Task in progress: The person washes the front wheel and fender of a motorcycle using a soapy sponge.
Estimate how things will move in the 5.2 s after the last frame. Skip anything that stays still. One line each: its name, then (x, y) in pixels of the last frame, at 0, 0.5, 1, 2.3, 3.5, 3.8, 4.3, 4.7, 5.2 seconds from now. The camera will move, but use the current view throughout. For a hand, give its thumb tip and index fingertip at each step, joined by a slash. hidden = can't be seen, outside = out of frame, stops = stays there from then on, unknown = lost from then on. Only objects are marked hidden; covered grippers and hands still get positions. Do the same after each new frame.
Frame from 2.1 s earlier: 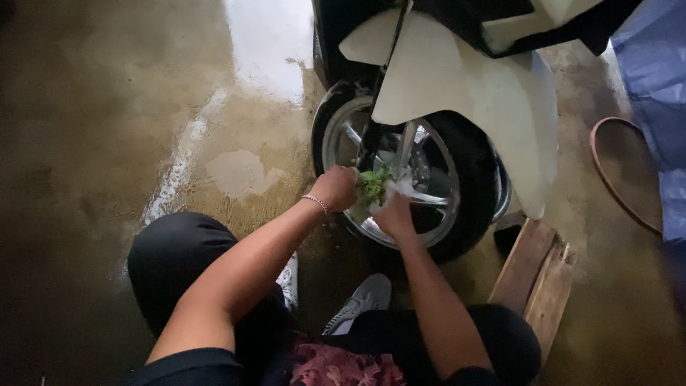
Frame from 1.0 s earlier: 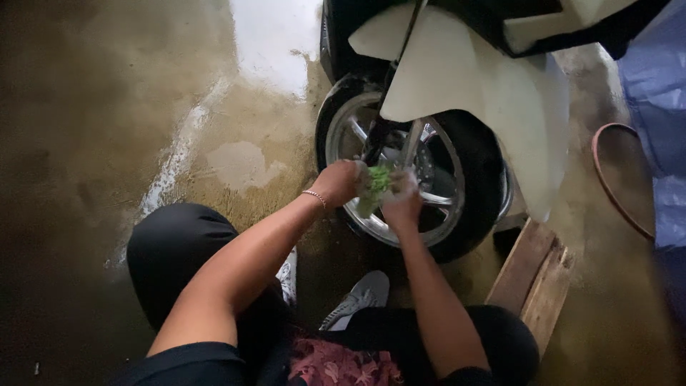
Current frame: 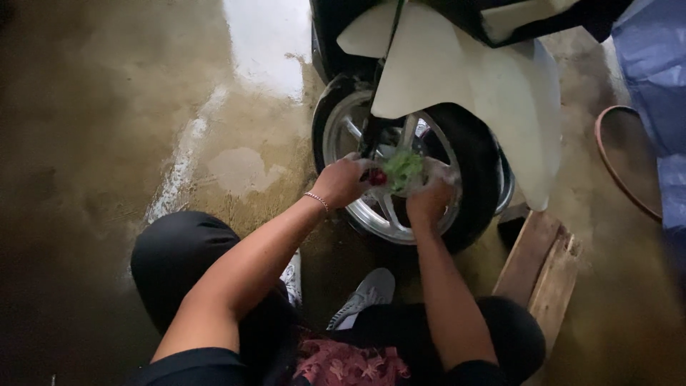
green soapy sponge: (403, 170) (397, 167) (404, 165) (413, 151) (375, 176) (374, 177) (371, 187) (381, 164) (417, 161)
left hand: (368, 184)/(372, 169) (364, 186)/(370, 169) (364, 189)/(367, 172) (357, 169)/(364, 120) (351, 187)/(346, 185) (352, 186)/(349, 183) (354, 189)/(351, 181) stops
right hand: (418, 169)/(418, 169) (407, 175)/(412, 177) (405, 193)/(411, 191) (388, 167)/(410, 163) (369, 196)/(374, 198) (374, 186)/(372, 184) (371, 192)/(375, 175) (369, 177)/(380, 181) (407, 185)/(417, 184)

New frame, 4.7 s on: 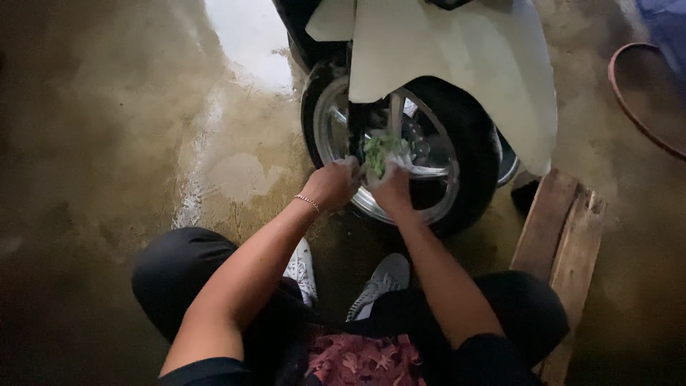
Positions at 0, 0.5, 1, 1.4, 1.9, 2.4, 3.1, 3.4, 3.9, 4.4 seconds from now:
green soapy sponge: (378, 151) (415, 143) (404, 152) (390, 161) (366, 174) (352, 170) (355, 161) (351, 136) (353, 158) (355, 155)
left hand: (358, 177)/(350, 173) (358, 182)/(350, 173) (356, 180)/(349, 174) (353, 181)/(347, 174) (340, 171)/(338, 164) (332, 168)/(328, 164) (341, 159)/(336, 153) (345, 134)/(335, 110) (338, 163)/(334, 160) (344, 158)/(336, 143)
right hand: (367, 167)/(380, 169) (409, 168)/(419, 166) (400, 177)/(407, 168) (395, 170)/(400, 156) (389, 180)/(379, 158) (367, 175)/(368, 160) (366, 174)/(372, 162) (356, 175)/(370, 151) (368, 172)/(365, 163) (361, 179)/(380, 162)

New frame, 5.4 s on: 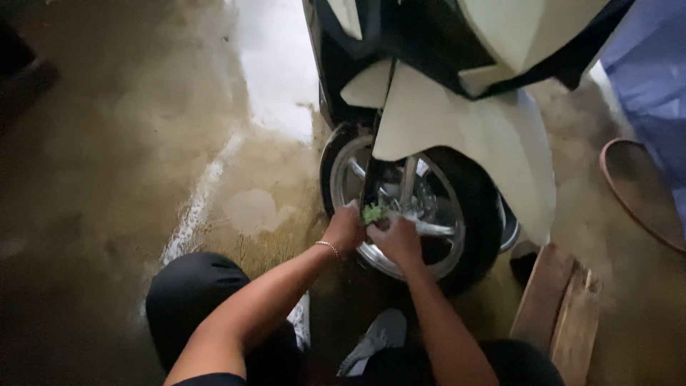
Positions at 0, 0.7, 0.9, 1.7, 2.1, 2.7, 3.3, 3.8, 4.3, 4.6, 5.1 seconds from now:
left hand: (366, 225)/(361, 215) (365, 215)/(365, 206) (356, 217)/(347, 212) (360, 219)/(356, 216) (360, 223)/(358, 219) (362, 225)/(358, 223) (364, 219)/(365, 215) (356, 223)/(354, 226) stops
right hand: (373, 226)/(381, 225) (378, 226)/(382, 219) (377, 219)/(380, 219) (375, 230)/(380, 213) (376, 217)/(377, 214) (375, 212)/(378, 215) (382, 213)/(375, 219) (373, 217)/(377, 221) (377, 224)/(377, 226) stops

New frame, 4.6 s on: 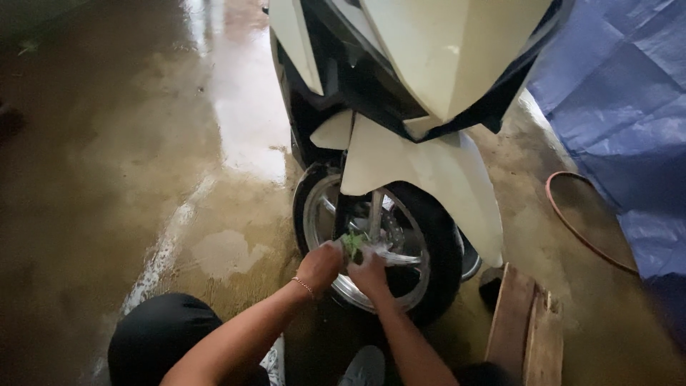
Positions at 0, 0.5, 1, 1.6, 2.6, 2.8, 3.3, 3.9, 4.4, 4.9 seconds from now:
green soapy sponge: (352, 244) (354, 246) (350, 250) (350, 248) (350, 239) (352, 244) (360, 246) (367, 245) (365, 247) (361, 250)
left hand: (340, 260)/(336, 259) (335, 258)/(333, 259) (329, 257)/(328, 259) (335, 260)/(332, 261) (336, 253)/(337, 235) (338, 242)/(333, 229) (341, 235)/(337, 223) (341, 241)/(337, 230) stops
right hand: (354, 259)/(352, 253) (356, 258)/(362, 263) (353, 261)/(359, 259) (352, 255)/(355, 256) (353, 252)/(354, 253) (357, 258)/(363, 247) (369, 251)/(376, 243) (360, 270)/(365, 263) (370, 263)/(374, 254) (367, 253)/(374, 253)

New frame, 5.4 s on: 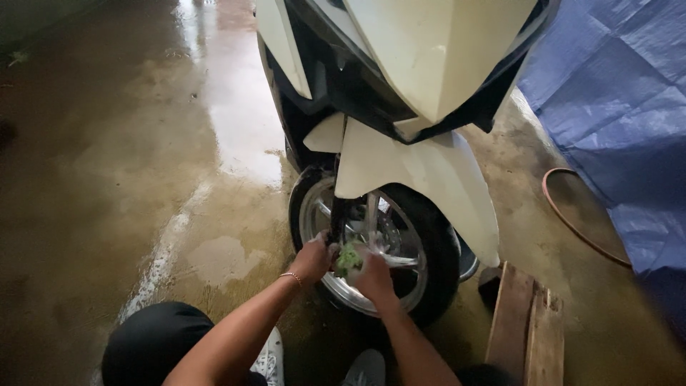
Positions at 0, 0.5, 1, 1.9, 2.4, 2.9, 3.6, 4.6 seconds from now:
green soapy sponge: (347, 259) (350, 252) (343, 257) (345, 258) (349, 249) (349, 252) (360, 248) (351, 243)
left hand: (336, 249)/(329, 238) (336, 249)/(329, 238) (335, 250)/(328, 235) (330, 249)/(326, 233) (335, 251)/(330, 238) (336, 249)/(331, 232) (342, 241)/(333, 231) (338, 245)/(335, 225)
right hand: (350, 267)/(357, 265) (352, 265)/(350, 244) (351, 266)/(354, 268) (349, 266)/(354, 268) (348, 266)/(353, 269) (350, 260)/(358, 254) (367, 250)/(379, 241) (349, 251)/(353, 241)

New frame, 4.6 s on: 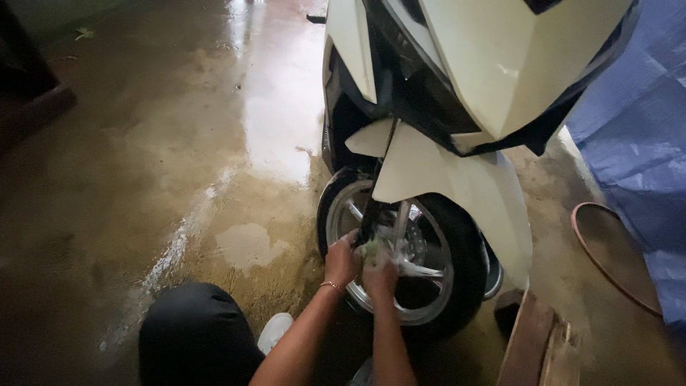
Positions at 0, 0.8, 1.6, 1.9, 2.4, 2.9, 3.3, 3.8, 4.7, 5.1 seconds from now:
green soapy sponge: (372, 250) (401, 248) (392, 243) (394, 245) (384, 256) (377, 253) (371, 260) (371, 262) (377, 251) (375, 252)
right hand: (369, 258)/(374, 248) (406, 254)/(418, 242) (378, 252)/(393, 236) (386, 258)/(410, 237) (381, 264)/(390, 258) (381, 254)/(381, 258) (381, 262)/(382, 256) (376, 260)/(381, 249) (374, 258)/(378, 249) (373, 266)/(386, 241)

